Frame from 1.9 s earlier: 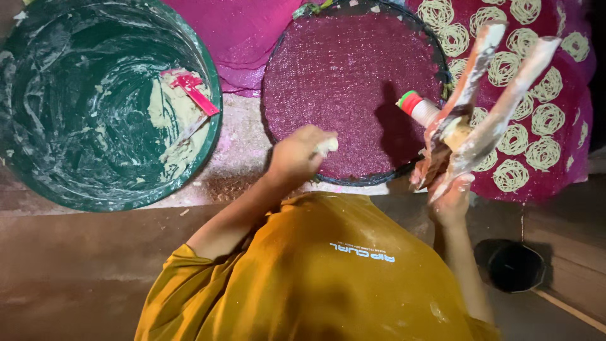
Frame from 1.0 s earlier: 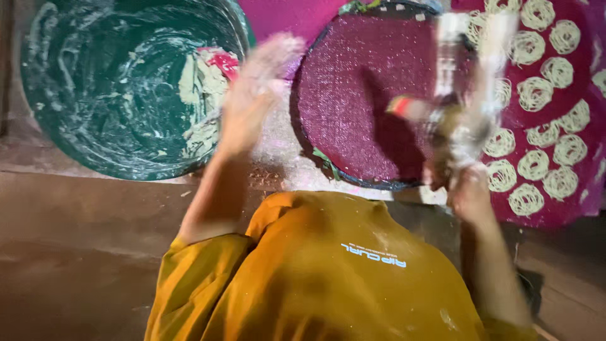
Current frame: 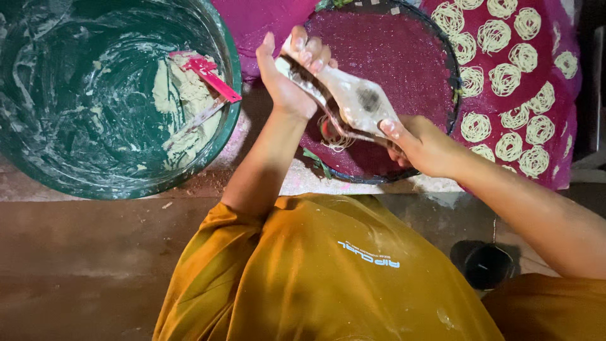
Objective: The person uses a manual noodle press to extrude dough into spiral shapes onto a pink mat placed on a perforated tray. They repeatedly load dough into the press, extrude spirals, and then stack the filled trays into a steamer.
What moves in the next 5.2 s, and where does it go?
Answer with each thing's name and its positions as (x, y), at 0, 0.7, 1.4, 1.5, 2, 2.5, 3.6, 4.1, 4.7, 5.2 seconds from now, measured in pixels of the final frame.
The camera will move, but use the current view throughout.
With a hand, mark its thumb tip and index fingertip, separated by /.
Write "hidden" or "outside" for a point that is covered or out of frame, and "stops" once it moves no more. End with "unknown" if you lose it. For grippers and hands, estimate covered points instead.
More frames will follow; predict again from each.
wooden noodle press: (355, 104) (365, 90) (344, 70) (329, 65) (323, 65) (331, 48) (274, 195) (117, 152) (49, 118) (87, 130)
wooden dough spatula: (194, 124) (194, 124) (194, 124) (194, 124) (194, 124) (194, 124) (194, 124) hidden hidden (217, 124)
left hand: (270, 35)/(295, 53) (309, 75)/(331, 85) (259, 2)/(277, 19) (246, 2)/(263, 22) (243, 3)/(255, 23) (248, 8)/(292, 10) (263, 197)/(268, 178) (68, 183)/(86, 162) (79, 125)/(48, 108) (108, 129)/(66, 110)
right hand: (388, 122)/(393, 148) (395, 112)/(386, 118) (377, 81)/(378, 103) (360, 80)/(363, 94) (357, 74)/(363, 94) (361, 61)/(371, 77) (296, 187)/(286, 154) (230, 115)/(213, 99) (214, 94)/(214, 91) (239, 111)/(239, 106)

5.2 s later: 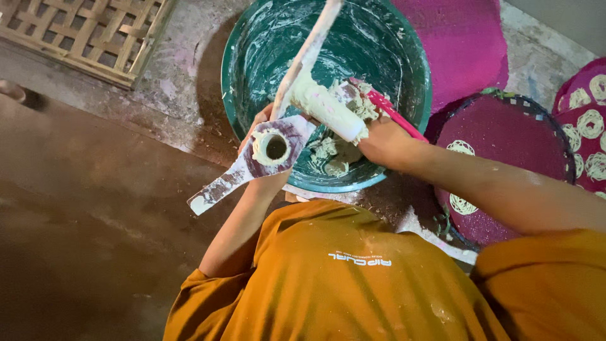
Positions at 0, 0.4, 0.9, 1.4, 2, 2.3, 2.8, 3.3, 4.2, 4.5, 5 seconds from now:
wooden noodle press: (289, 128) (292, 133) (290, 131) (301, 127) (331, 121) (318, 123) (317, 110) (314, 94) (269, 38) (268, 32) (474, 207)
wooden dough spatula: (352, 152) (354, 156) (343, 167) (363, 161) (369, 125) (337, 140) (335, 136) (322, 121) (312, 108) (360, 113) (387, 135)
left hand: (304, 133)/(284, 107) (290, 129)/(285, 105) (305, 135)/(281, 103) (295, 124)/(295, 105) (336, 143)/(334, 104) (320, 145)/(318, 118) (310, 124)/(314, 96) (318, 117)/(314, 72) (280, 63)/(244, 17) (285, 83)/(283, 51) (437, 222)/(438, 198)
right hand: (371, 147)/(370, 142) (386, 143)/(380, 132) (368, 172)/(352, 173) (391, 168)/(385, 167) (395, 132)/(391, 127) (373, 153)/(368, 145) (373, 150)/(353, 123) (352, 130)/(346, 114) (344, 128)/(331, 111) (375, 118)/(370, 99) (585, 263)/(571, 228)

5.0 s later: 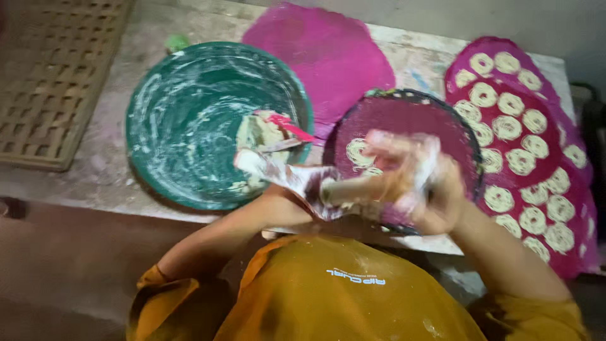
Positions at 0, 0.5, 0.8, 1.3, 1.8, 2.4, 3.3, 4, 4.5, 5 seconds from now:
wooden noodle press: (350, 188) (415, 197) (475, 201) (450, 202) (410, 205) (400, 182) (405, 169) (405, 176) (402, 144) (408, 134)
round perforated tray with pink mat: (405, 156) (405, 156) (400, 163) (404, 178) (414, 172) stops
left hand: (342, 212)/(344, 192) (415, 221)/(417, 213) (381, 118)/(376, 93) (345, 197)/(335, 174) (342, 128)/(390, 118) (344, 113)/(358, 118) (365, 114)/(381, 118) (341, 106)/(383, 105) (346, 93)/(361, 97) (352, 82)/(367, 86)
right hand: (412, 202)/(391, 177) (462, 239)/(418, 201) (472, 258)/(453, 220) (457, 259)/(452, 251) (461, 224)/(404, 232) (436, 209)/(425, 241) (435, 193)/(422, 208) (443, 192)/(422, 217) (434, 158)/(432, 185) (437, 145)/(438, 171)

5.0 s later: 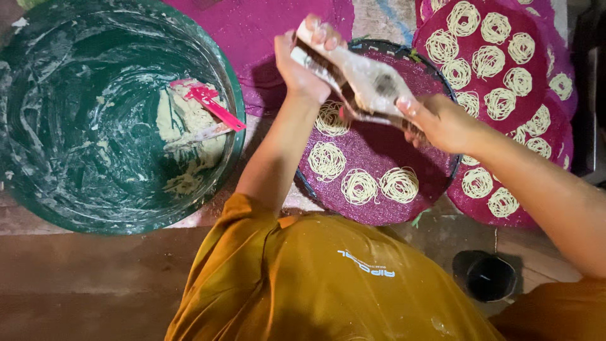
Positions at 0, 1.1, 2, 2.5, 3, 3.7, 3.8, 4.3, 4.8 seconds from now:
wooden noodle press: (367, 89) (399, 129) (408, 113) (409, 98) (425, 146) (428, 115) (428, 118) (439, 108) (469, 111)
left hand: (290, 24)/(310, 28) (320, 42)/(347, 69) (335, 34)/(354, 52) (357, 76)/(365, 92) (363, 53)/(398, 75) (361, 39)/(381, 65) (361, 48)/(380, 72) (386, 75)/(410, 100) (357, 137)/(365, 127)
right hand: (402, 100)/(406, 127) (432, 143)/(425, 174) (440, 127)/(438, 151) (437, 122)/(434, 140) (460, 156)/(446, 189) (459, 129)/(450, 150) (459, 134)/(451, 155) (469, 128)/(466, 147) (494, 146)/(465, 151)

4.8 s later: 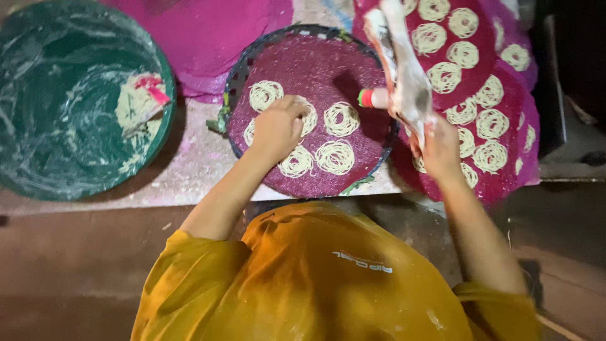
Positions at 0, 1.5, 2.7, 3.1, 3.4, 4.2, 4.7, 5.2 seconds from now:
wooden noodle press: (405, 87) (421, 123) (158, 244) (76, 126) (45, 121) (77, 146) (30, 122) (67, 123)
wooden dough spatula: (142, 117) (142, 117) (142, 117) (148, 125) (151, 129) (160, 140) (66, 123) outside
left hand: (300, 121)/(307, 111) (287, 120)/(289, 120) (136, 236)/(147, 221) (98, 164)/(119, 160) (64, 138)/(60, 130) (94, 140)/(65, 129) (51, 132)/(7, 105) (83, 137)/(82, 116)
right hand: (430, 118)/(411, 129) (438, 167)/(412, 150) (203, 237)/(227, 224) (85, 50)/(59, 38) (166, 107)/(155, 96) (197, 137)/(196, 135) (107, 110)/(122, 109) (83, 115)/(70, 112)

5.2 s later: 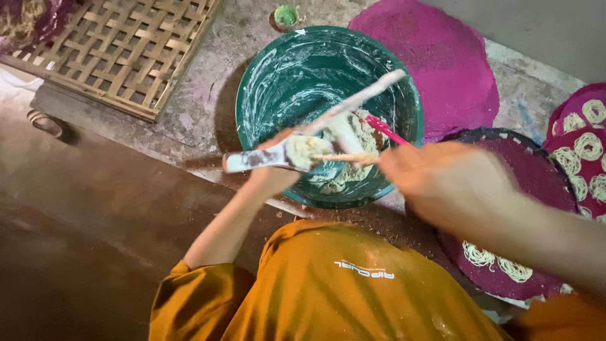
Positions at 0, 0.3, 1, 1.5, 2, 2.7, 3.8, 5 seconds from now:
wooden noodle press: (311, 142) (323, 139) (306, 118) (293, 98) (267, 65) (472, 270) outside (579, 303)
round perforated tray with pink mat: (502, 210) (502, 210) (502, 210) (502, 210) (502, 210) (502, 210) (469, 209) (552, 232)
wooden dough spatula: (350, 157) (330, 157) (347, 136) (339, 125) (350, 144) (382, 165) stops
left hand: (317, 159)/(325, 142) (325, 156)/(326, 119) (314, 133)/(310, 113) (308, 107)/(277, 55) (285, 96)/(273, 72) (438, 266)/(438, 237) (399, 195)/(390, 165) (544, 223)/(585, 217)
right hand: (414, 178)/(398, 168) (352, 165)/(346, 155) (392, 153)/(380, 136) (367, 150)/(357, 132) (373, 156)/(367, 143) (541, 318)/(541, 292) outside outside/(545, 329)

